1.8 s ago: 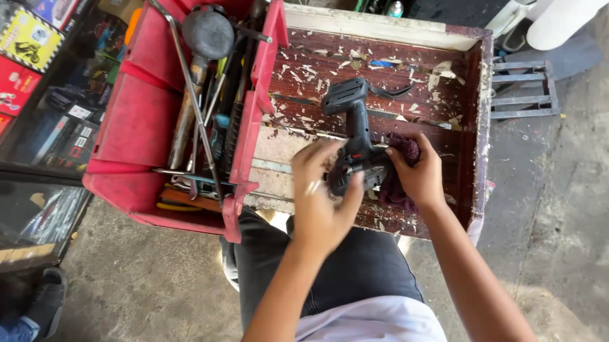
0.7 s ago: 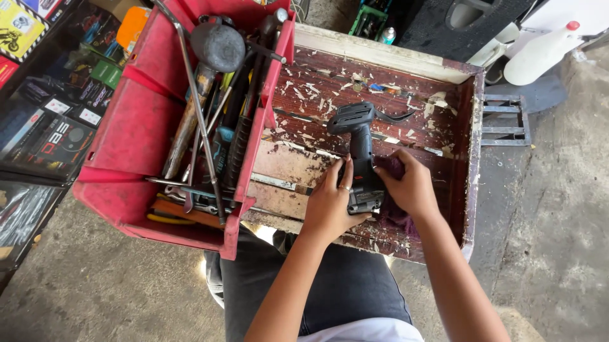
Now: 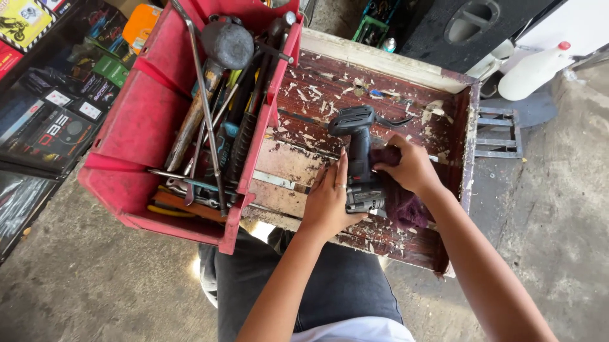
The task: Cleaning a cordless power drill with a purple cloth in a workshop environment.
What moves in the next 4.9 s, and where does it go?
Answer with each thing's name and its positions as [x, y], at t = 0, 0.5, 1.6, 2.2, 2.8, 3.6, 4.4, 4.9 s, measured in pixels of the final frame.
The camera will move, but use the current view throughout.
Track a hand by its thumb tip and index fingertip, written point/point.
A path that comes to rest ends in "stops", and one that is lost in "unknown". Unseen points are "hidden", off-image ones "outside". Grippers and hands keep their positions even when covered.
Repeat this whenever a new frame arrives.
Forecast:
purple cloth: [398, 192] [396, 192] [371, 160] [369, 155] [379, 137] [372, 133] [400, 161] [370, 145]
right hand: [374, 171]/[385, 150] [376, 162]/[399, 151] [362, 168]/[375, 157] [366, 161]/[372, 143] [373, 137]/[384, 134] [360, 134]/[380, 134] [387, 147]/[391, 132] [358, 140]/[364, 131]

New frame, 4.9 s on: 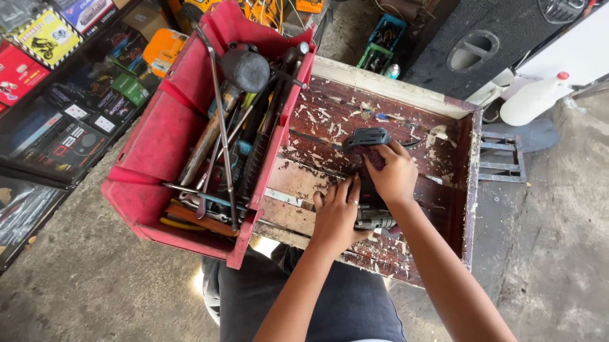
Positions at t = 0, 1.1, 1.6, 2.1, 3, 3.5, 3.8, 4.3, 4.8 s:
purple cloth: [377, 161] [397, 150] [385, 143] [375, 149] [458, 172] [419, 199] [434, 195] [408, 185] [410, 179]
right hand: [365, 157]/[371, 148] [388, 140]/[403, 136] [376, 145]/[397, 141] [364, 147]/[376, 140] [468, 158]/[471, 154] [403, 223]/[409, 208] [440, 190]/[443, 186] [411, 180]/[403, 165] [406, 179]/[406, 175]

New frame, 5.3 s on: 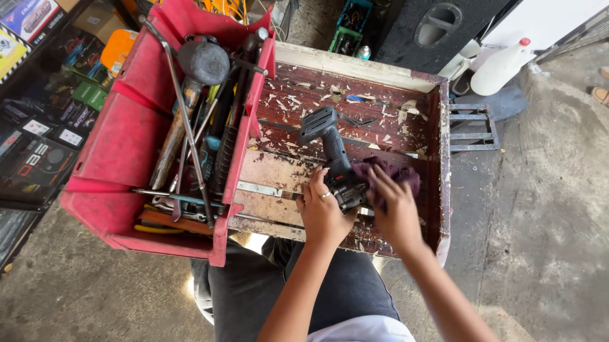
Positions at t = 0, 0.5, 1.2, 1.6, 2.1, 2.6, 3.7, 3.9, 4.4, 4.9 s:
black cordless drill: [338, 160] [332, 162] [332, 161] [330, 160] [329, 159] [329, 161] [329, 161] stops
purple cloth: [388, 181] [392, 187] [389, 181] [369, 187] [364, 194] [364, 202] [363, 195] [370, 194] [379, 195] [376, 180]
left hand: [356, 211]/[325, 170] [355, 210]/[322, 171] [355, 207]/[324, 169] [350, 208]/[322, 169] [349, 209]/[323, 169] [339, 208]/[322, 167] [340, 207]/[327, 167] [349, 205]/[325, 170] [347, 194]/[320, 172] [348, 213]/[320, 171]
right hand: [367, 191]/[369, 178] [402, 187]/[400, 178] [390, 172]/[386, 162] [362, 198]/[351, 180] [357, 196]/[350, 186] [364, 184]/[359, 193] [360, 189]/[359, 185] [364, 190]/[361, 190] [358, 196]/[354, 196] [372, 183]/[370, 176]

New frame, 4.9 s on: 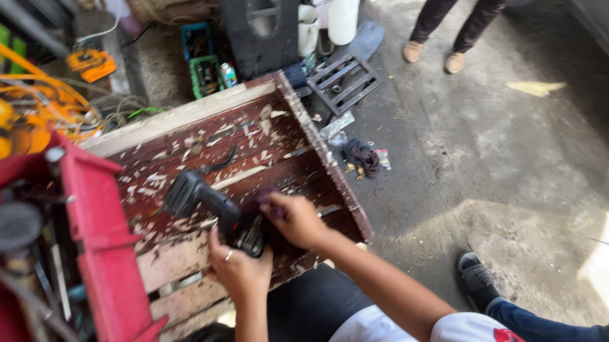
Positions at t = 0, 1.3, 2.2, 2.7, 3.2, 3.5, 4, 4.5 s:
black cordless drill: [223, 211] [231, 206] [227, 203] [227, 203] [227, 203] [227, 203] [232, 201] [234, 200]
purple cloth: [268, 204] [283, 221] [254, 201] [262, 218] [259, 216] [275, 216] [259, 228] [278, 235]
left hand: [269, 244]/[214, 231] [266, 241]/[209, 224] [277, 247]/[257, 212] unknown
right hand: [265, 210]/[261, 204] [281, 214]/[277, 208] [264, 220]/[250, 198] [251, 214]/[247, 199] [255, 216]/[247, 199] [260, 201]/[257, 194] [257, 234]/[242, 220] [266, 224]/[260, 214]

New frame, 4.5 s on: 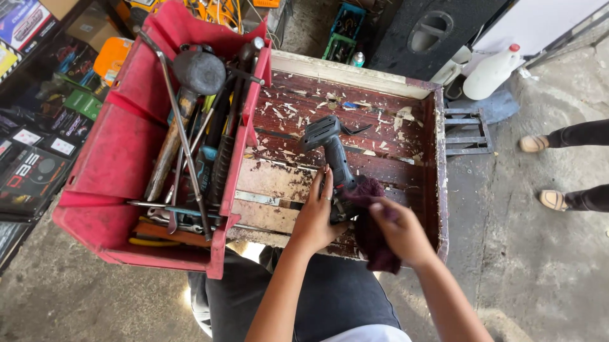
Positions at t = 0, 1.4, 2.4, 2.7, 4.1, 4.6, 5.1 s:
black cordless drill: [339, 169] [333, 175] [328, 169] [325, 173] [329, 164] [318, 161] [311, 162]
purple cloth: [373, 220] [381, 248] [355, 210] [368, 235] [393, 240] [432, 222] [385, 209]
left hand: [343, 228]/[329, 170] [343, 227]/[324, 171] [341, 224]/[320, 168] [340, 222]/[318, 168] [348, 225]/[340, 175] [356, 209]/[353, 169] [342, 207]/[349, 164]
right hand: [370, 205]/[366, 194] [384, 213]/[381, 215] [359, 204]/[358, 196] [370, 205]/[367, 203] [402, 222]/[398, 215] [467, 207]/[457, 205] [364, 193]/[373, 175]

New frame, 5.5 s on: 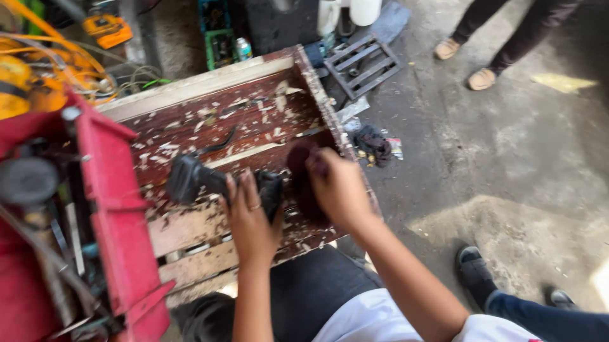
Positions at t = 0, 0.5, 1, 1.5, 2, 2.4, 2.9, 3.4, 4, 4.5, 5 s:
black cordless drill: [223, 185] [231, 179] [248, 178] [246, 183] [248, 186] [246, 182] [245, 182] [235, 194] stops
purple cloth: [306, 177] [292, 173] [291, 188] [293, 191] [285, 192] [302, 190] [279, 203] [273, 194] [328, 202] [315, 204] [308, 214]
left hand: [282, 211]/[247, 175] [280, 219]/[235, 173] [284, 225]/[234, 177] [284, 225]/[225, 176] [269, 242]/[218, 183] [274, 233]/[217, 187] [271, 236]/[217, 192] [285, 218]/[225, 206] [287, 227]/[231, 204] [244, 229]/[224, 210] [258, 230]/[222, 214]
right hand: [306, 173]/[304, 167] [278, 191]/[277, 181] [289, 210]/[278, 191] [289, 205]/[277, 192] [278, 211]/[274, 197] [305, 205]/[290, 186] [291, 242]/[261, 218] [293, 221]/[273, 199] [338, 210]/[325, 183] [321, 242]/[307, 212] [301, 242]/[280, 226]

